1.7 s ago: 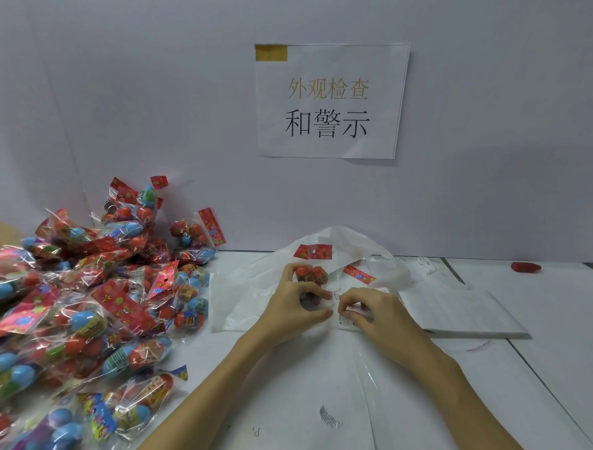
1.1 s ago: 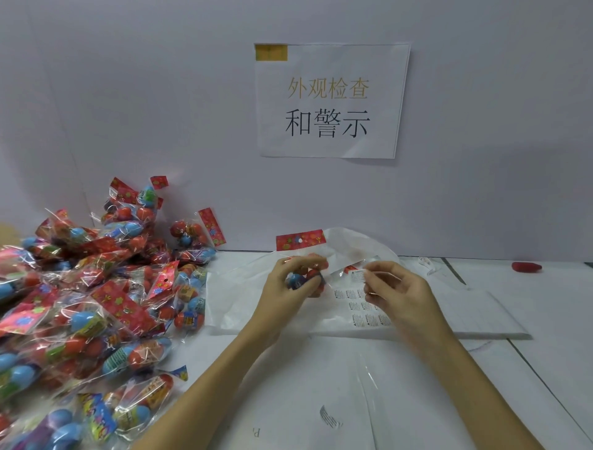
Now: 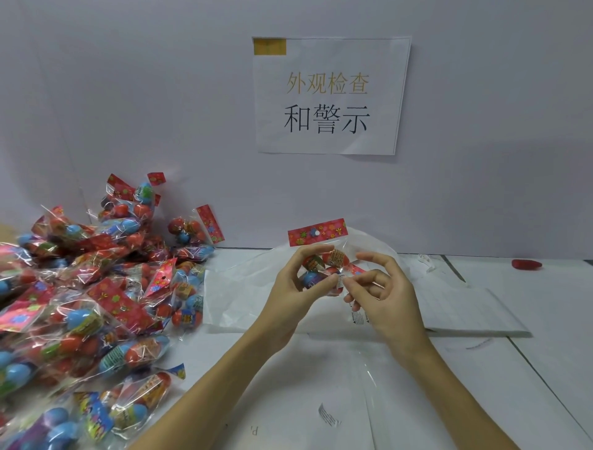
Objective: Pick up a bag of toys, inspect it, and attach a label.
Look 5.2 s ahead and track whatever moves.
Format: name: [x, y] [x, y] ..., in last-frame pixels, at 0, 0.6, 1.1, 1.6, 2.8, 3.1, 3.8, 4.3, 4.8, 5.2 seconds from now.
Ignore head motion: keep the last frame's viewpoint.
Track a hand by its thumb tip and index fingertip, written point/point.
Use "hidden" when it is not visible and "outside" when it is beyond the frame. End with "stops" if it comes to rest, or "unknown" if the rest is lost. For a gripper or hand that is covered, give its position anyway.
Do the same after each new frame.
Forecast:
clear bag of toy eggs with red header: [322, 264] [322, 264] [334, 275] hidden hidden hidden hidden hidden hidden hidden
clear bag of toy eggs with red header: hidden hidden hidden hidden [325, 269] [326, 282] [337, 302] [329, 304] [338, 288] [336, 304]
large white plastic bag: [272, 278] [272, 278] [272, 278] [272, 278] [298, 254] [281, 260] stops
left hand: [341, 271]/[329, 244] [343, 277]/[312, 224] [335, 267]/[296, 222] [310, 305]/[327, 291] [307, 263]/[308, 255] [314, 261]/[309, 240] [314, 257]/[324, 267] [322, 256]/[322, 272] [335, 267]/[321, 255] [339, 282]/[332, 287]
right hand: [345, 279]/[359, 253] [356, 275]/[364, 263] [351, 275]/[342, 285] [428, 246]/[398, 241] [353, 291]/[348, 272] [353, 268]/[341, 270] [347, 277]/[337, 271] [351, 279]/[345, 279] [352, 278]/[349, 265] [359, 271]/[346, 272]

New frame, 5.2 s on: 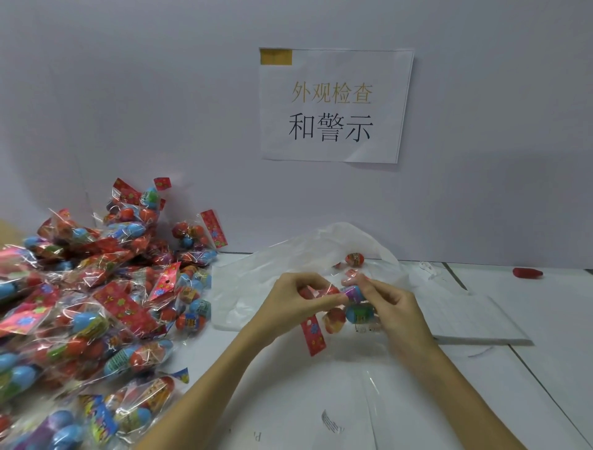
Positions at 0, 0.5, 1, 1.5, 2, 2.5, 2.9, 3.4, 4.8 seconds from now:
clear bag of toy eggs with red header: [339, 311] [343, 306] [333, 290] [337, 280] [336, 277] [339, 269] [337, 269] [326, 268] [331, 286]
white sheet of printed labels: [367, 322] [367, 322] hidden hidden hidden hidden hidden [361, 315] [359, 332]
left hand: [343, 289]/[335, 294] [334, 278]/[334, 288] [335, 280]/[313, 256] [343, 289]/[331, 244] [339, 294]/[332, 245] [326, 297]/[334, 278] [347, 280]/[322, 244] [335, 306]/[337, 281] [339, 315]/[340, 301]
right hand: [362, 278]/[349, 279] [348, 289]/[349, 277] [347, 285]/[340, 287] [356, 288]/[340, 283] [358, 285]/[340, 279] [357, 282]/[338, 277] [357, 284]/[335, 277] [358, 322]/[356, 295] [352, 303]/[344, 297]

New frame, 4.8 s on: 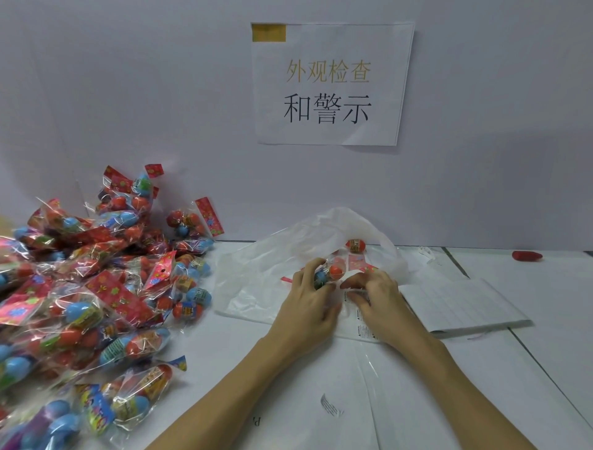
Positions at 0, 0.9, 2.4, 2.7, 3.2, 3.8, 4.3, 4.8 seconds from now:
clear bag of toy eggs with red header: [330, 272] [328, 269] [330, 248] [331, 248] [333, 248] [306, 268] [343, 268] [324, 255]
small white label: hidden hidden [341, 268] [342, 269] [343, 266] [321, 285] [331, 291] [319, 266]
left hand: [338, 301]/[339, 286] [340, 300]/[336, 286] [327, 262]/[340, 240] [340, 258]/[341, 239] [343, 260]/[301, 215] [297, 244]/[299, 248] [328, 252]/[333, 262] [305, 249]/[318, 257]
right hand: [351, 289]/[343, 282] [345, 290]/[345, 289] [347, 266]/[366, 236] [345, 268]/[364, 238] [349, 261]/[337, 260] [333, 281]/[324, 298] [358, 258]/[349, 259] [365, 252]/[353, 253]

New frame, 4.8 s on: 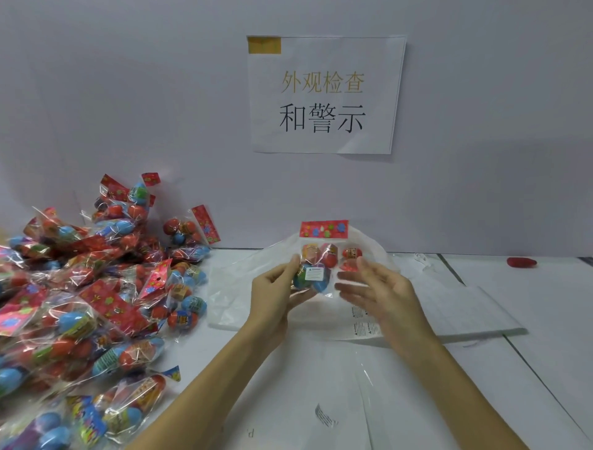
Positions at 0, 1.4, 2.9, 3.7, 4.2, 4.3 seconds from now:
clear bag of toy eggs with red header: [319, 263] [334, 275] hidden hidden hidden hidden
clear bag of toy eggs with red header: [186, 310] [186, 310] [172, 308] [210, 262] [285, 256] [289, 254]
large white plastic bag: [281, 263] [281, 263] [281, 263] [298, 263] [315, 258] [322, 254]
left hand: [300, 257]/[313, 265] [321, 261]/[332, 265] [207, 273]/[202, 246] [269, 244]/[280, 225] [261, 236]/[288, 231] [259, 228]/[282, 227]
right hand: [359, 260]/[348, 261] [359, 262]/[343, 265] [391, 249]/[366, 246] [327, 292]/[310, 294] [320, 311]/[297, 290] [315, 314]/[294, 298]

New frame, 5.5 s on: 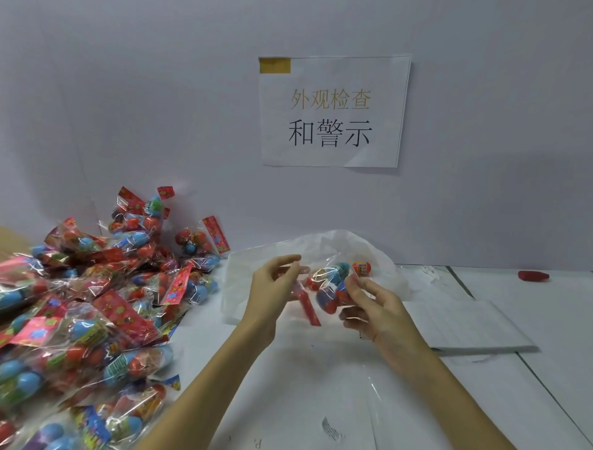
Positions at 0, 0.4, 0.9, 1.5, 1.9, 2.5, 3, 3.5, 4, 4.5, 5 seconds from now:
clear bag of toy eggs with red header: [324, 287] [323, 306] [327, 303] [319, 293] [323, 305] [319, 290] [317, 317] [340, 288] [336, 296] [304, 270] [321, 273]
left hand: [297, 258]/[305, 258] [314, 259]/[324, 271] [345, 296]/[322, 255] [301, 264]/[300, 272] [316, 265]/[317, 277] [310, 265]/[314, 271] [327, 274]/[324, 271] [326, 271]/[329, 282] [322, 270]/[325, 280] [295, 268]/[308, 262] [331, 299]/[332, 280]
right hand: [348, 276]/[338, 278] [351, 284]/[352, 313] [341, 293]/[343, 260] [343, 288]/[335, 278] [346, 286]/[333, 284] [352, 287]/[340, 269] [333, 301]/[323, 291] [365, 273]/[347, 281] [359, 275]/[344, 288] [358, 316]/[357, 277] [352, 305]/[342, 298]

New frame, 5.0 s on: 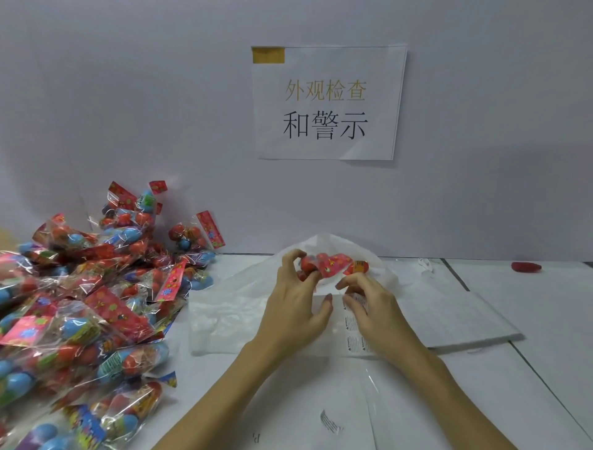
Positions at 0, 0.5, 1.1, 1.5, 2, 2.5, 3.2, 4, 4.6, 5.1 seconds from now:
clear bag of toy eggs with red header: [318, 266] [323, 274] [315, 276] [312, 274] [305, 263] [320, 265] [326, 266] [309, 286] [325, 294] [332, 268]
small white label: hidden hidden hidden hidden [342, 273] [336, 278] [341, 280] [330, 291] [332, 317] [331, 289]
left hand: [328, 292]/[329, 273] [323, 294]/[322, 289] [314, 293]/[316, 288] [314, 292]/[316, 288] [315, 266]/[313, 247] [323, 260]/[326, 247] [338, 270]/[333, 245] [300, 249]/[300, 254] [313, 246]/[294, 238] [315, 254]/[319, 264]
right hand: [349, 299]/[338, 291] [342, 300]/[339, 296] [348, 306]/[334, 297] [338, 299]/[339, 298] [347, 274]/[359, 251] [342, 277]/[356, 257] [350, 267]/[342, 267] [340, 281]/[330, 300] [337, 281]/[330, 274] [365, 266]/[359, 264]

